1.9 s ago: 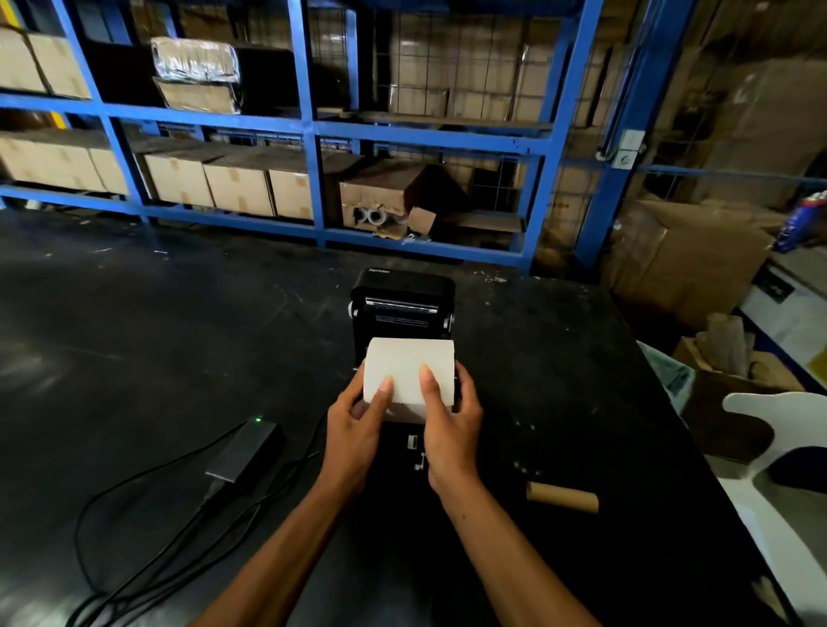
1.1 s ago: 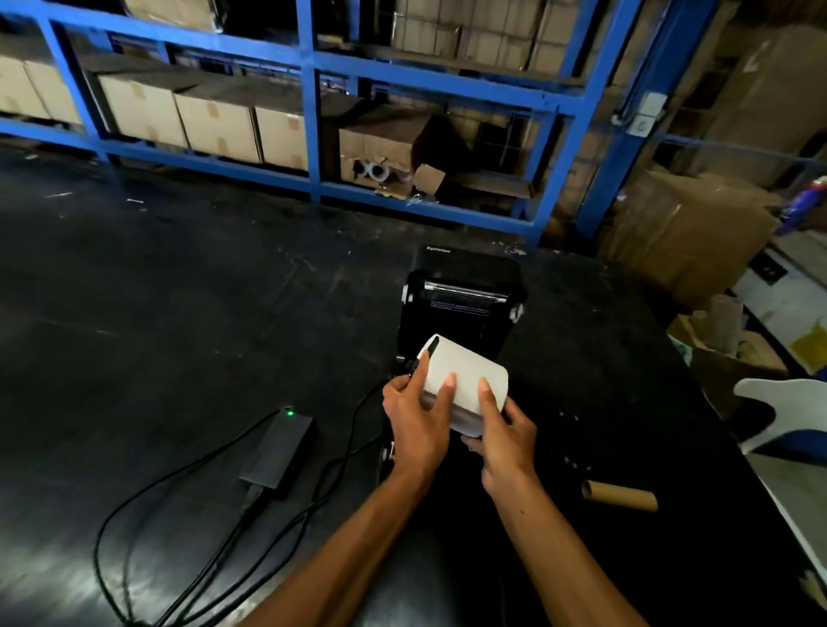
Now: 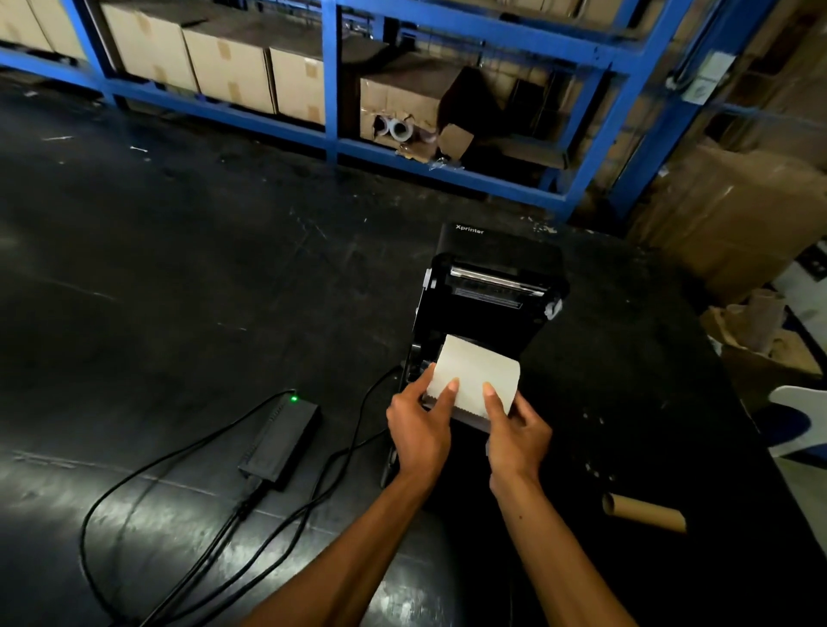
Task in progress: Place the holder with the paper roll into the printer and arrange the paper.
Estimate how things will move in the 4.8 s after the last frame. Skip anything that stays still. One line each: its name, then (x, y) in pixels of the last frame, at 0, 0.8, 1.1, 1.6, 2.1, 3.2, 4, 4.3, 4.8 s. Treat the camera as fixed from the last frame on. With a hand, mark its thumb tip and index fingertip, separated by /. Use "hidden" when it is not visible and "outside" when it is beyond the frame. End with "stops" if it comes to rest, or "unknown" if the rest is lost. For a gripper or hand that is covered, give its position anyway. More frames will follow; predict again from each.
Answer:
white paper roll: (474, 379) (469, 375) (469, 379) (467, 380) (468, 380) (467, 384) (466, 392) (469, 392) (472, 396)
left hand: (453, 379)/(433, 363) (447, 380)/(434, 367) (445, 384)/(431, 372) (444, 390)/(437, 378) (448, 380)/(435, 390) (437, 406)/(421, 394) (425, 430)/(430, 426) (434, 430)/(420, 421) (434, 443)/(431, 435)
right hand: (486, 387)/(501, 377) (481, 379)/(494, 368) (482, 386)/(490, 378) (480, 391)/(489, 382) (481, 400)/(489, 387) (487, 417)/(501, 404) (484, 438)/(474, 404) (506, 435)/(479, 413) (505, 437)/(486, 420)

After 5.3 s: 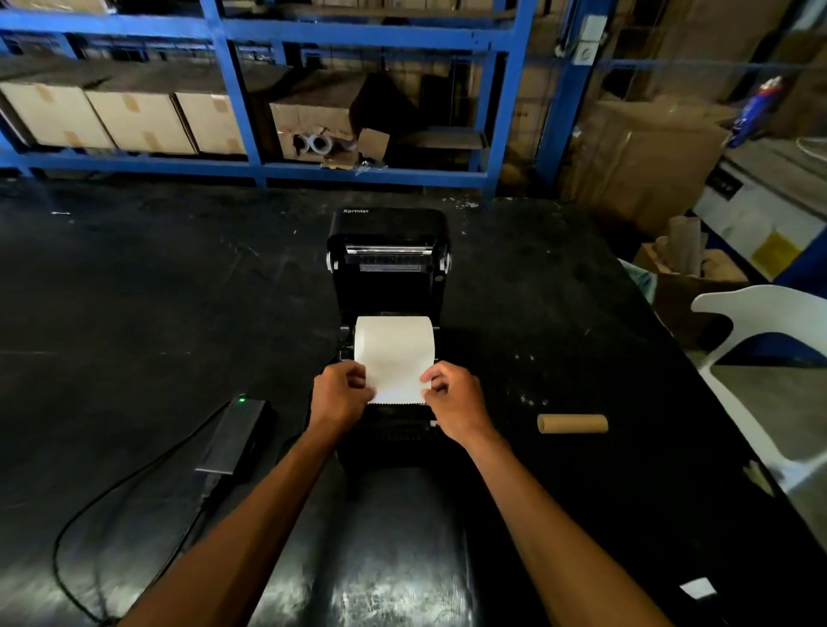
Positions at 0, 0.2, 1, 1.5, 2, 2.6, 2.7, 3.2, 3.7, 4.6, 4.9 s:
left hand: (373, 394)/(369, 382) (369, 382)/(364, 381) (367, 377)/(361, 377) (363, 377)/(359, 368) (360, 376)/(353, 361) (362, 379)/(350, 369) (363, 380)/(352, 371) (356, 382)/(351, 368) (356, 388)/(350, 369) (370, 404)/(373, 394) (392, 411)/(385, 391)
right hand: (427, 394)/(421, 385) (429, 388)/(427, 379) (427, 377)/(423, 372) (428, 376)/(421, 374) (432, 372)/(432, 362) (433, 374)/(434, 366) (433, 372)/(433, 365) (435, 374)/(435, 359) (433, 384)/(435, 367) (423, 383)/(431, 365) (429, 384)/(426, 384)

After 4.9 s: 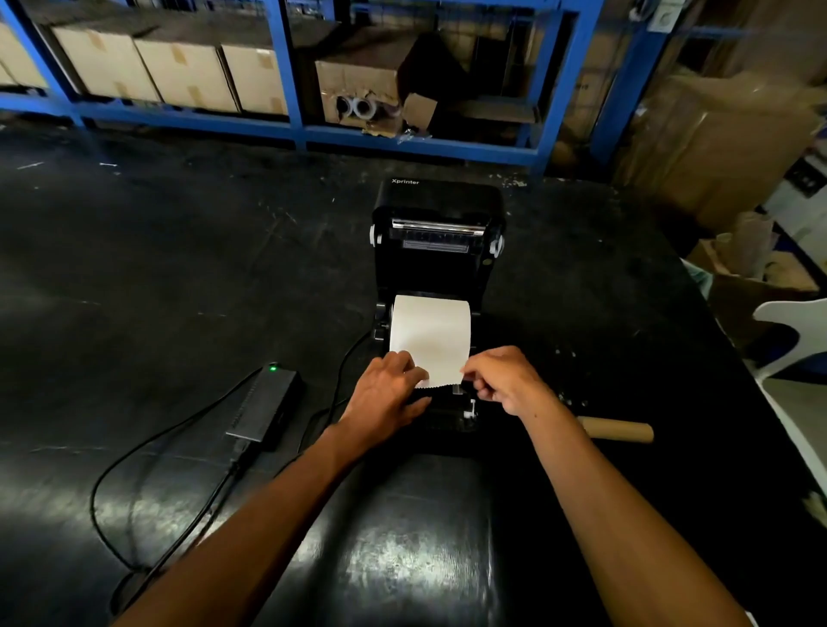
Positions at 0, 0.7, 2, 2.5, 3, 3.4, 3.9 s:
left hand: (424, 398)/(419, 375) (403, 401)/(409, 403) (406, 417)/(411, 405) (400, 409)/(395, 408) (411, 425)/(418, 410) (424, 397)/(452, 378) (425, 399)/(455, 378)
right hand: (465, 373)/(461, 373) (457, 371)/(463, 377) (460, 386)/(465, 357) (448, 386)/(445, 368) (458, 396)/(451, 384) (453, 396)/(449, 384) (458, 391)/(455, 385)

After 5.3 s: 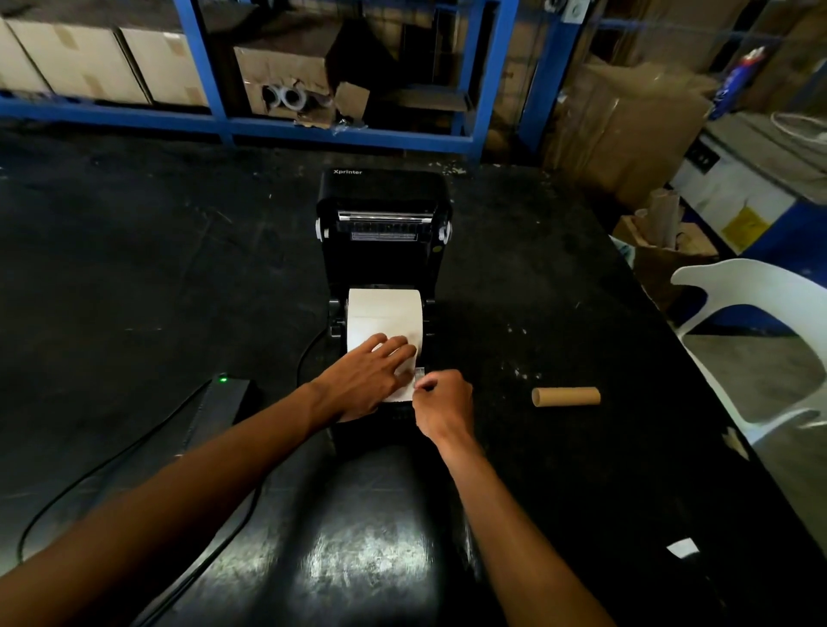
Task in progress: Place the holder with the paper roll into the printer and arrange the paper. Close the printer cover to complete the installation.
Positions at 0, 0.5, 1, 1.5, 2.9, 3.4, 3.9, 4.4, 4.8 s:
white paper roll: (384, 322) (384, 325) (384, 329) (384, 333) (382, 342) (381, 350) (381, 356) (382, 347) (386, 456)
left hand: (383, 385)/(413, 360) (383, 397)/(417, 371) (383, 405)/(417, 376) (393, 418)/(394, 373) (381, 409)/(373, 404) (375, 424)/(368, 427) (374, 453)/(373, 444) (371, 460)/(367, 450) (356, 341)/(348, 340)
right hand: (425, 390)/(411, 391) (429, 397)/(415, 398) (434, 396)/(421, 388) (434, 397)/(414, 389) (411, 403)/(407, 396) (413, 419)/(409, 413) (409, 449)/(411, 441) (402, 444)/(410, 436) (415, 324)/(420, 322)

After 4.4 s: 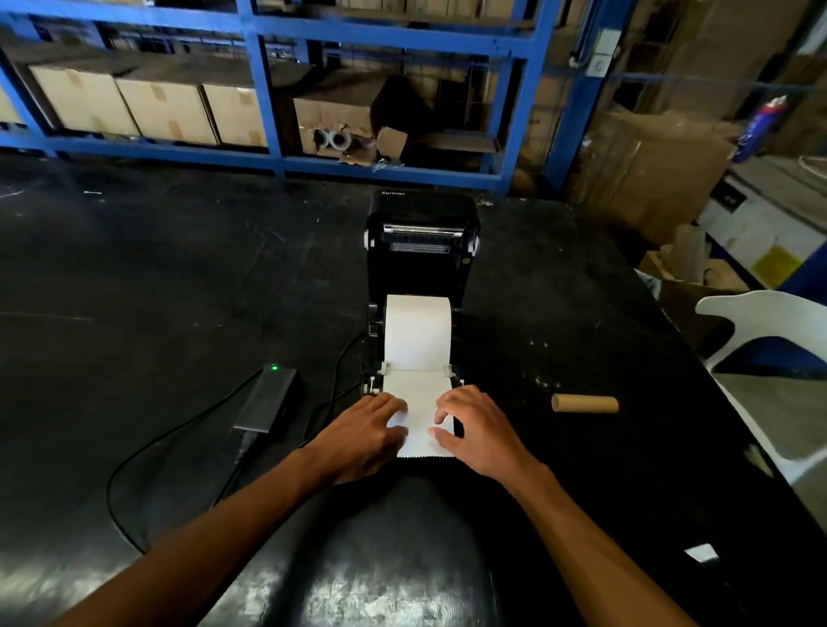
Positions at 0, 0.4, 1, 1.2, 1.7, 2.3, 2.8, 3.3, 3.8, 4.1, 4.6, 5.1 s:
white paper roll: (417, 336) (415, 420) (415, 420) (415, 420) (415, 420) (415, 420) (415, 420) (415, 420) (415, 420) (415, 420) (415, 420) hidden
black printer cover: (421, 238) (421, 238) (423, 237) (423, 238) (426, 268) (420, 329) stops
left hand: (401, 441)/(397, 434) (395, 331)/(387, 332) (393, 198)/(386, 221) (393, 200)/(387, 218) (395, 267)/(375, 250) (390, 380)/(362, 333) (377, 366)/(361, 341) stops
right hand: (430, 430)/(436, 423) (446, 321)/(450, 321) (457, 204)/(469, 206) (456, 205)/(471, 205) (459, 274)/(480, 248) (452, 383)/(468, 349) (457, 374)/(475, 349) stops

